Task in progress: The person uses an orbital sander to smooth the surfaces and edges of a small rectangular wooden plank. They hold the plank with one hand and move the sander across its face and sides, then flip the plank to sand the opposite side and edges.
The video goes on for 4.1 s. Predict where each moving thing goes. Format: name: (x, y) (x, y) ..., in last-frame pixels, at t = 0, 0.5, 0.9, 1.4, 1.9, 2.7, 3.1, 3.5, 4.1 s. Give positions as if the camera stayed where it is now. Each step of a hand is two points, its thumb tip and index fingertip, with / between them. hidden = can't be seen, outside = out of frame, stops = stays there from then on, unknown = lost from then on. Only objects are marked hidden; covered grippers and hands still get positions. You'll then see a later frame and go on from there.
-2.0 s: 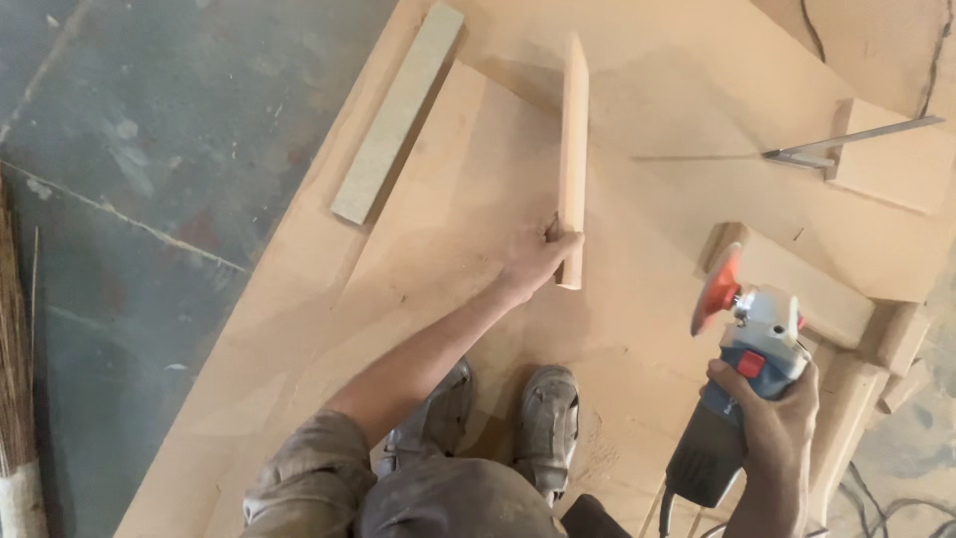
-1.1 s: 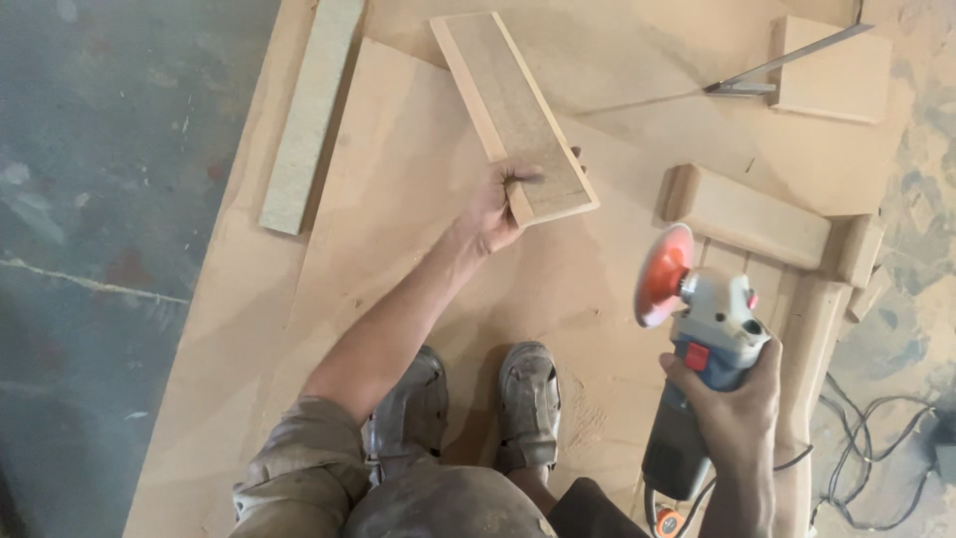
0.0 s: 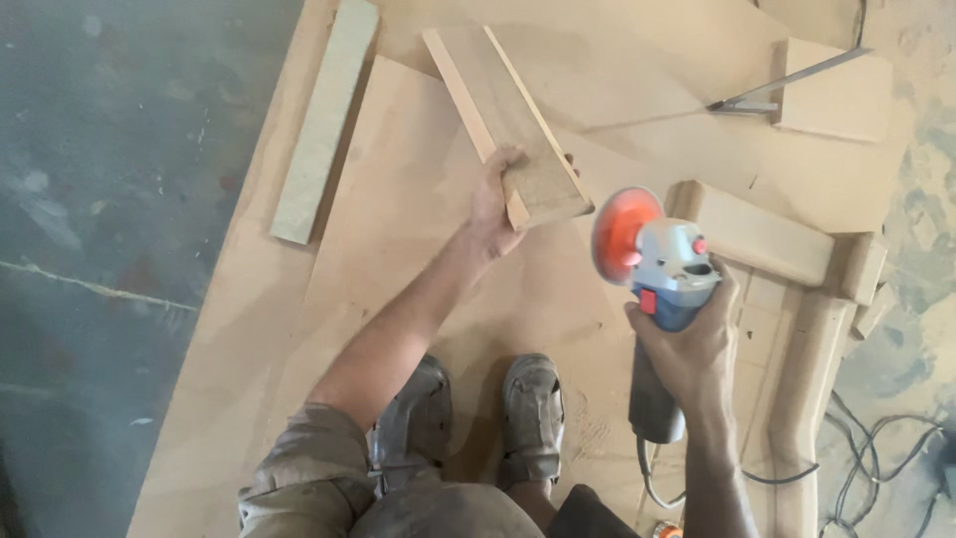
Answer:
beveled rectangular wooden plank: (505, 126) (499, 112) (490, 113) (486, 119) stops
blue power sander with orange disc: (668, 299) (605, 290) (625, 280) (633, 286) (607, 290) (599, 295) (597, 291) (649, 293) (584, 299)
left hand: (517, 149)/(560, 152) (519, 147)/(564, 156) (516, 153)/(559, 157) (513, 159)/(555, 160) (510, 157)/(551, 162) (505, 159)/(545, 162) stops
right hand: (632, 306)/(714, 254) (576, 302)/(644, 240) (597, 295)/(663, 240) (600, 300)/(667, 252) (581, 304)/(643, 249) (571, 309)/(633, 255) (573, 310)/(632, 254) (615, 307)/(678, 268) (562, 318)/(619, 258)

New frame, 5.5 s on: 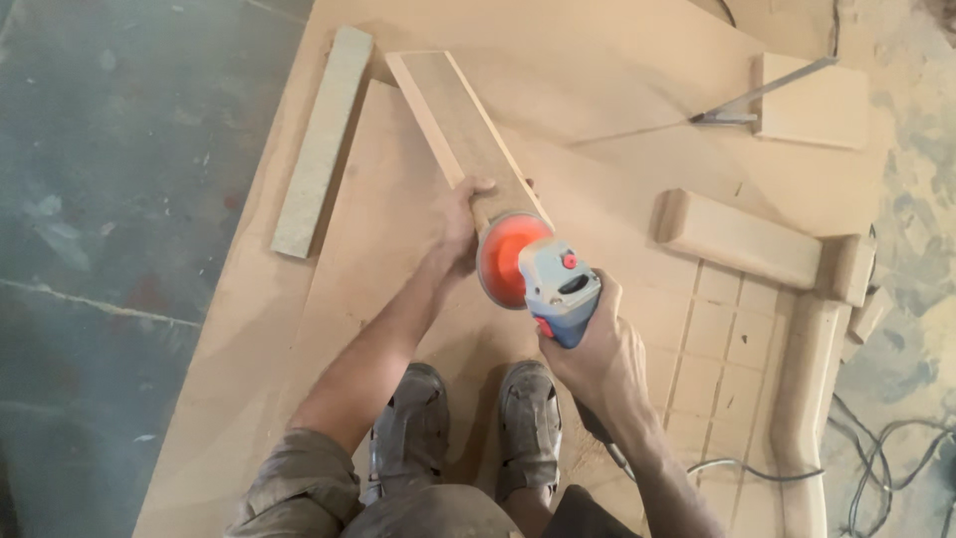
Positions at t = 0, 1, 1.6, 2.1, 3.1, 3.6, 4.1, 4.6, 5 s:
beveled rectangular wooden plank: (468, 142) (495, 153) (499, 153) (502, 155) (507, 159) (510, 164) (497, 165) (493, 162) (503, 164)
blue power sander with orange disc: (563, 308) (609, 327) (657, 321) (681, 303) (671, 318) (691, 317) (623, 333) (642, 330) (610, 327)
left hand: (487, 185)/(527, 189) (516, 177)/(561, 177) (492, 146)/(548, 166) (481, 144)/(551, 163) (472, 145)/(559, 169) (479, 155)/(552, 172) (486, 167)/(551, 185) (471, 154)/(548, 174) (471, 148)/(558, 179)
right hand: (545, 330)/(596, 270) (574, 340)/(647, 276) (618, 335)/(695, 286) (642, 309)/(707, 283) (629, 325)/(701, 290) (649, 325)/(715, 302) (598, 357)/(657, 293) (603, 352)/(676, 297) (576, 347)/(652, 283)

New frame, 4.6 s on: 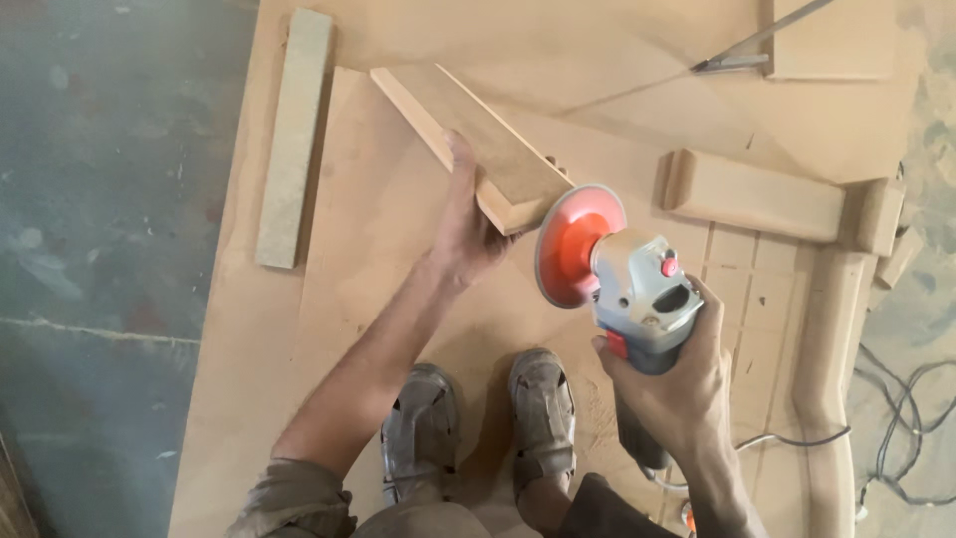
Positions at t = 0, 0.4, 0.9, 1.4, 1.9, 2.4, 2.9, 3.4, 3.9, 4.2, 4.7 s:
beveled rectangular wooden plank: (472, 145) (481, 148) (481, 150) (488, 157) (474, 156) (474, 147) (477, 148) (467, 157) (465, 164) (461, 163) (458, 155)
blue power sander with orange disc: (645, 321) (608, 323) (641, 317) (688, 320) (657, 321) (653, 326) (679, 306) (614, 335) (606, 348) (606, 333) (587, 341)
left hand: (445, 140)/(535, 153) (443, 134)/(545, 158) (448, 145)/(538, 157) (468, 156)/(537, 172) (469, 168)/(532, 181) (441, 140)/(531, 154) (445, 136)/(530, 150) (467, 168)/(535, 187) (485, 196)/(531, 209) (483, 207)/(522, 215) (487, 211)/(522, 214)
right hand: (603, 348)/(682, 283) (573, 345)/(653, 271) (602, 330)/(678, 276) (646, 331)/(716, 298) (620, 341)/(683, 292) (608, 342)/(698, 287) (634, 316)/(714, 283) (590, 363)/(651, 302) (580, 374)/(631, 318) (583, 358)/(640, 302) (565, 363)/(615, 310)

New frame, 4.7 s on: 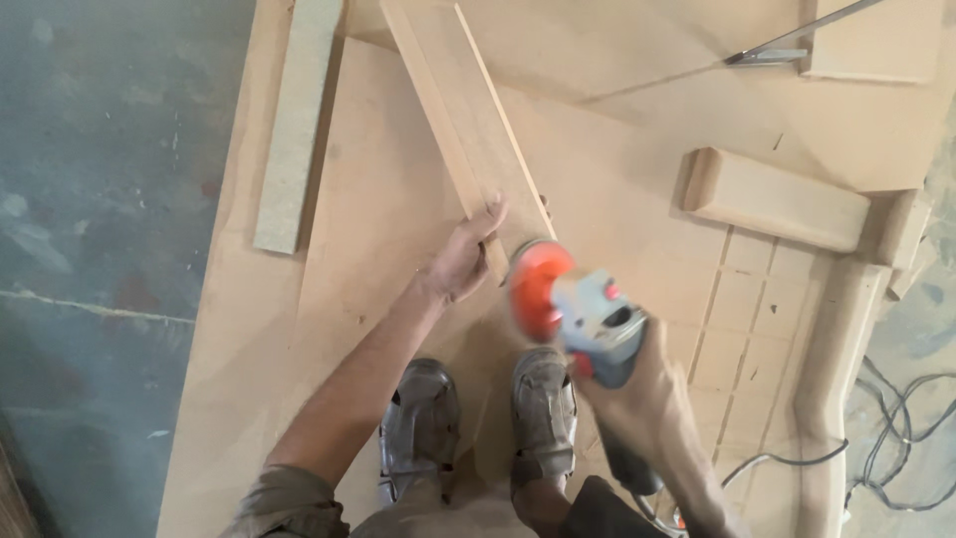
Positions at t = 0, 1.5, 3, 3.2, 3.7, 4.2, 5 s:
beveled rectangular wooden plank: (471, 131) (465, 138) (450, 135) (448, 147) (417, 191) (440, 213) (445, 185)
blue power sander with orange disc: (600, 341) (606, 334) (654, 319) (655, 319) (649, 317) (624, 313) (466, 316)
left hand: (501, 196)/(537, 198) (485, 190)/(531, 201) (391, 186)/(361, 150) (385, 205)/(364, 168) (291, 205)/(281, 197) (279, 206)/(319, 253) (256, 195)/(284, 226)
right hand: (576, 364)/(632, 309) (580, 359)/(632, 310) (621, 333)/(675, 301) (621, 335)/(672, 301) (616, 336)/(668, 305) (591, 332)/(641, 285) (458, 354)/(492, 255)

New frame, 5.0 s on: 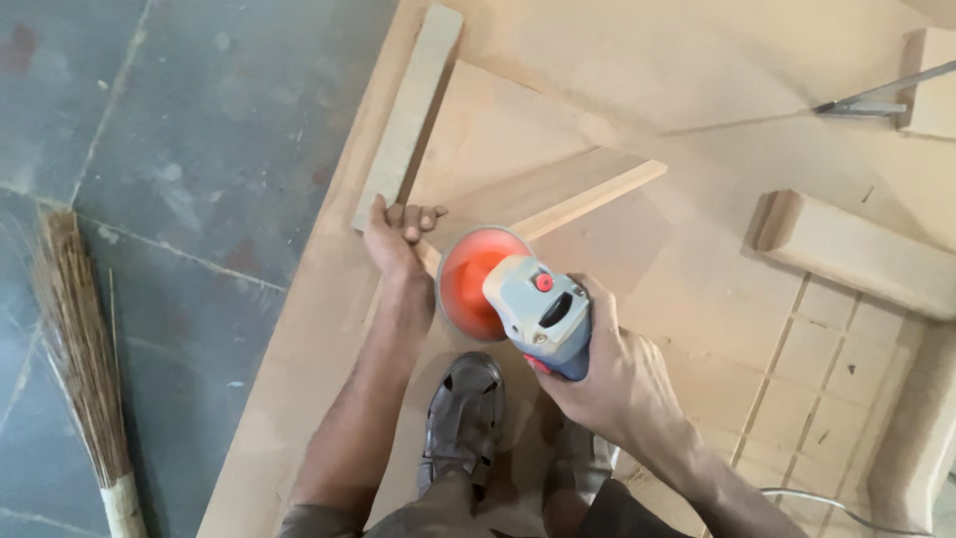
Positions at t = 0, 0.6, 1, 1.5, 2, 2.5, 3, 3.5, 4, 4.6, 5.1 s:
beveled rectangular wooden plank: (538, 205) (545, 221) (548, 211) (545, 221) (539, 219) (540, 226) (539, 204) (543, 206) (539, 215) stops
blue power sander with orange disc: (545, 326) (783, 264) (563, 324) (734, 265) (566, 327) (732, 258) (575, 305) (532, 300) (751, 263) (604, 280) (689, 283)
left hand: (374, 195)/(393, 224) (389, 205)/(394, 229) (395, 190)/(400, 223) (399, 194)/(402, 228) (389, 191)/(391, 227) (394, 193)/(392, 228) (390, 207)/(390, 227) (385, 210)/(386, 226) (390, 206)/(389, 226) (387, 200)/(386, 225) (392, 196)/(390, 224)
right hand: (533, 360)/(578, 272) (746, 276)/(813, 246) (547, 359)/(594, 271) (700, 276)/(755, 230) (552, 365)/(604, 282) (699, 277)/(743, 233) (565, 340)/(615, 257) (534, 336)/(574, 256) (719, 278)/(788, 249) (587, 321)/(632, 268) (658, 306)/(715, 255)

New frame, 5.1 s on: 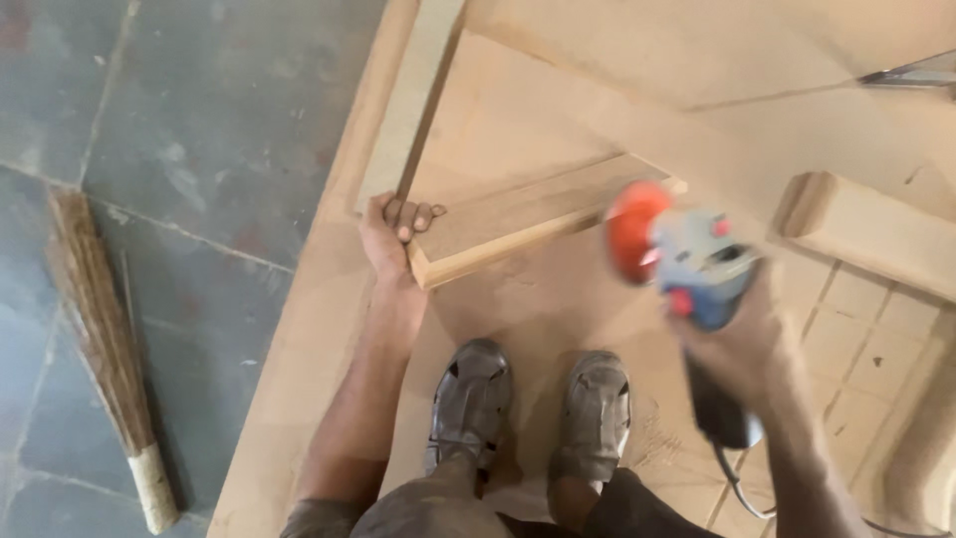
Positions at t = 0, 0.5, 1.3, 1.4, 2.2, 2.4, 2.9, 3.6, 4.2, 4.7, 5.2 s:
blue power sander with orange disc: (704, 284) (647, 280) (547, 336) (584, 315) (534, 319) (626, 274) (678, 280) (746, 240) (601, 302) (517, 325) (615, 299)
left hand: (390, 192)/(388, 222) (390, 196)/(387, 229) (396, 183)/(394, 219) (396, 184)/(395, 220) (408, 173)/(400, 219) (405, 174)/(399, 217) (396, 172)/(391, 214) (398, 177)/(391, 220) (390, 177)/(388, 211) (387, 184)/(391, 208) (390, 185)/(390, 214)
right hand: (669, 309)/(733, 252) (633, 316)/(675, 252) (543, 368)/(585, 286) (578, 353)/(624, 284) (529, 358)/(566, 273) (613, 310)/(659, 243) (651, 312)/(697, 247) (716, 266)/(747, 216) (579, 338)/(640, 254) (519, 367)/(549, 277) (588, 331)/(650, 253)

